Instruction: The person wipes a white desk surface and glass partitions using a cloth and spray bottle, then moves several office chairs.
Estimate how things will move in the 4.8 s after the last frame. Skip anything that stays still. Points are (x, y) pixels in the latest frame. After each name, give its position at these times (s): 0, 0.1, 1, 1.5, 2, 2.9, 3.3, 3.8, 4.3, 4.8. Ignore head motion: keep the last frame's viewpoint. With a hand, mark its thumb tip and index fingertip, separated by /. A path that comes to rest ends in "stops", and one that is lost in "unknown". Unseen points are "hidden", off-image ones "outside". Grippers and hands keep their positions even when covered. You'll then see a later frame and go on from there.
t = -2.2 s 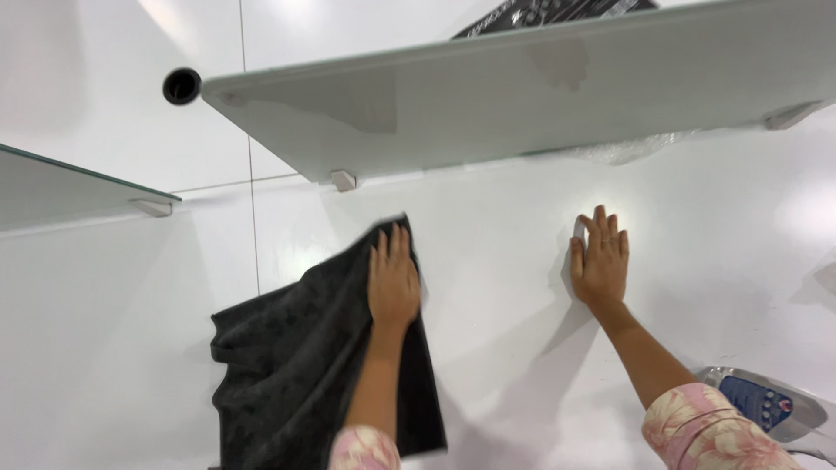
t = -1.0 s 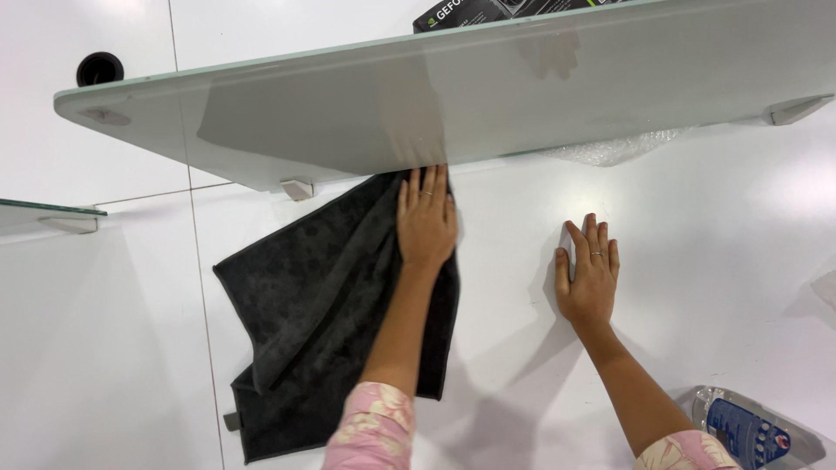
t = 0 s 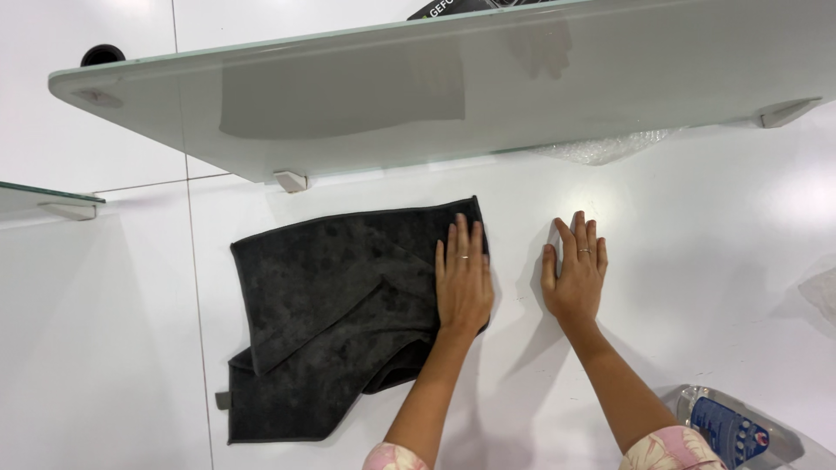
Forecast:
dark gray cleaning cloth: (350, 307) (350, 306) (335, 306) (356, 295) (363, 299) (297, 331) (312, 337) (380, 323) (368, 330) (308, 354)
left hand: (482, 256)/(471, 221) (473, 251)/(463, 216) (375, 191)/(369, 167) (463, 199)/(450, 166) (477, 213)/(463, 181) (354, 295)/(344, 264) (379, 295)/(361, 267) (506, 303)/(494, 269) (465, 302)/(456, 271) (369, 333)/(353, 303)

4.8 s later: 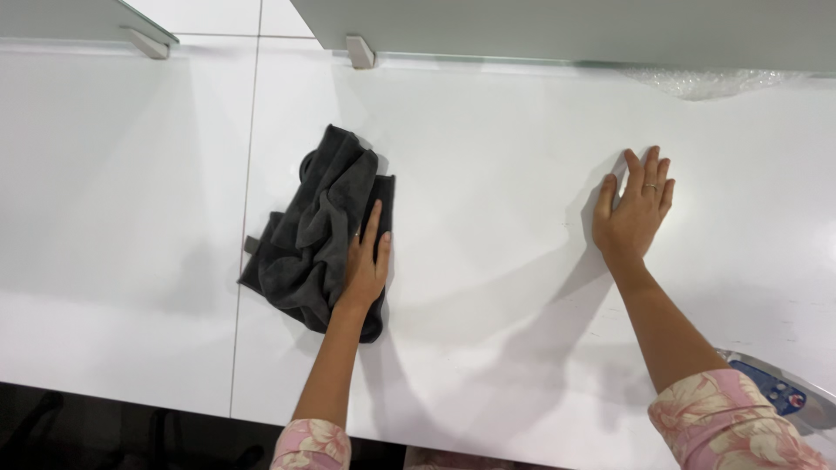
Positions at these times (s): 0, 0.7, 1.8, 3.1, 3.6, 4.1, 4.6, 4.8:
dark gray cleaning cloth: (324, 238) (402, 282) (271, 302) (425, 324) (432, 325) (442, 325) (455, 324) (458, 319)
left hand: (388, 232)/(379, 199) (533, 293)/(526, 256) (329, 276)/(315, 245) (561, 328)/(551, 294) (386, 351)/(358, 327) (376, 438)/(370, 435) (472, 347)/(455, 305) (466, 337)/(446, 295)
right hand: (611, 178)/(628, 153) (611, 218)/(639, 185) (592, 291)/(599, 262) (606, 266)/(613, 239) (515, 343)/(505, 302) (486, 339)/(499, 293) (474, 388)/(488, 313) (481, 396)/(490, 321)

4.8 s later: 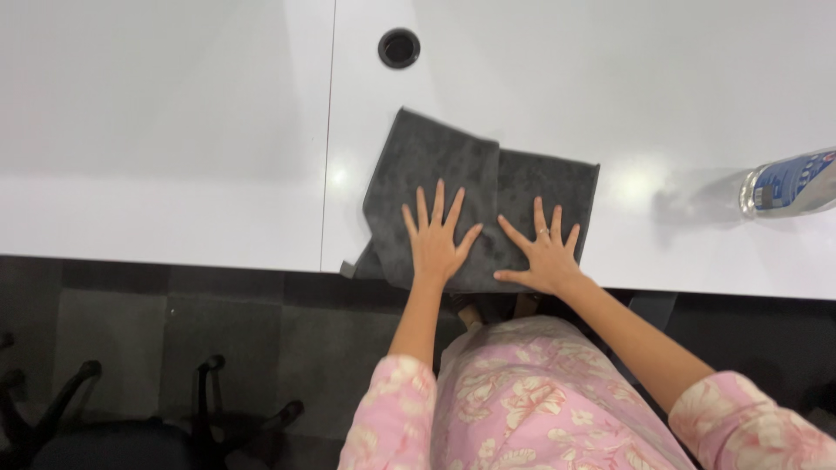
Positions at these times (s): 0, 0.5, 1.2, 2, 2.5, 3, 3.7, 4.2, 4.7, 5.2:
dark gray cleaning cloth: (470, 211) (470, 226) (436, 222) (407, 306) (407, 280) stops
clear spray bottle with blue nozzle: (794, 185) (794, 185) (794, 185) (794, 185) outside outside outside stops
left hand: (478, 225)/(459, 187) (488, 242)/(463, 208) (442, 231)/(418, 199) (511, 267)/(483, 208) (497, 277)/(471, 208) (499, 270)/(472, 202) (502, 250)/(479, 182) (507, 244)/(481, 179) (501, 238)/(476, 174) (711, 340)/(773, 306)
right hand: (492, 281)/(499, 220) (480, 292)/(498, 222) (441, 281)/(449, 208) (706, 307)/(738, 283) outside outside (793, 282)/outside (722, 272)/(796, 255) (777, 310)/outside outside

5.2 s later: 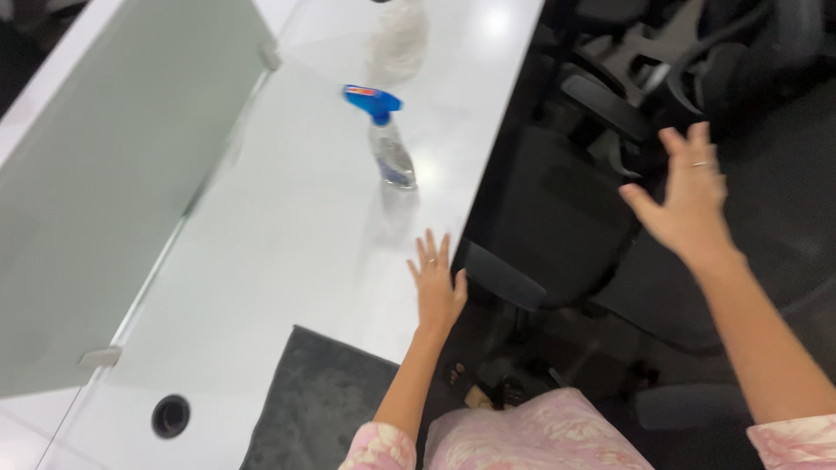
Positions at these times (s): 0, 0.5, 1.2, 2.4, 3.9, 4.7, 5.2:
black mesh office chair: (627, 235) (627, 235) (627, 235) (627, 235) (680, 107) (735, 137) (735, 137)
black mesh office chair: (699, 72) (699, 72) (699, 72) (699, 72) outside outside outside
left hand: (461, 273)/(445, 234) (829, 145)/(820, 88) outside outside outside outside outside
right hand: (628, 194)/(669, 133) outside outside outside (830, 58)/outside outside outside

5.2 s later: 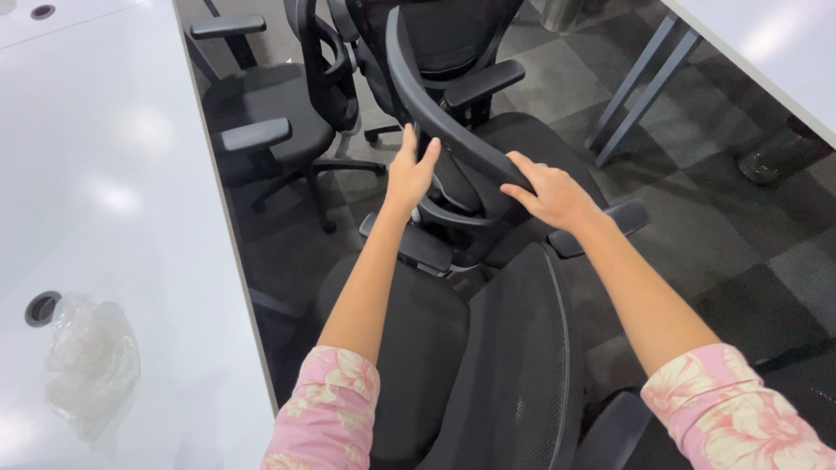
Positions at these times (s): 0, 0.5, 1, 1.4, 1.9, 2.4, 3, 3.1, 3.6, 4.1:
black mesh office chair: (470, 372) (470, 372) (470, 372) (444, 322) (420, 337) (411, 319) (417, 327) (415, 326) (408, 314) (405, 347)
black mesh office chair: (483, 176) (481, 145) (495, 123) (530, 131) stops
left hand: (436, 142)/(408, 124) (525, 130)/(481, 118) (578, 99)/(529, 86) (475, 179)/(477, 172) (442, 292)/(459, 291) (464, 246)/(445, 226) (475, 239)/(452, 224) (475, 240)/(454, 225) (441, 269)/(427, 248) (299, 465)/outside
right hand: (505, 187)/(510, 153) (578, 151)/(581, 125) (613, 121)/(632, 78) (529, 250)/(538, 237) (471, 309)/(490, 256) (461, 289)/(479, 255) (483, 293)/(496, 263) (483, 294)/(496, 265) (468, 278)/(485, 248) (452, 356)/(474, 316)

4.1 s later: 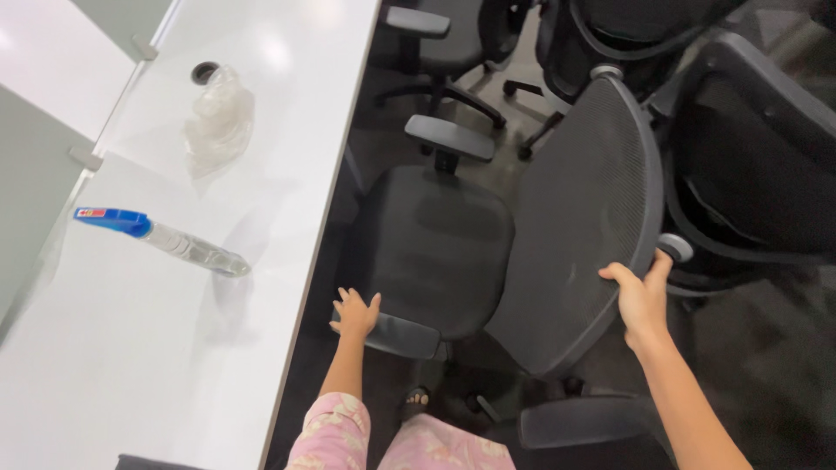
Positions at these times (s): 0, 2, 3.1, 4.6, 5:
clear spray bottle with blue nozzle: (174, 243) (174, 243) (174, 243) (160, 365) (152, 363)
black mesh office chair: (516, 248) (410, 349) (302, 422) hidden hidden
left hand: (379, 295)/(350, 288) outside outside outside outside
right hand: (607, 268)/(642, 246) (438, 321)/(462, 278) (184, 341)/(172, 272) (43, 450)/(47, 424) (8, 440)/(13, 425)

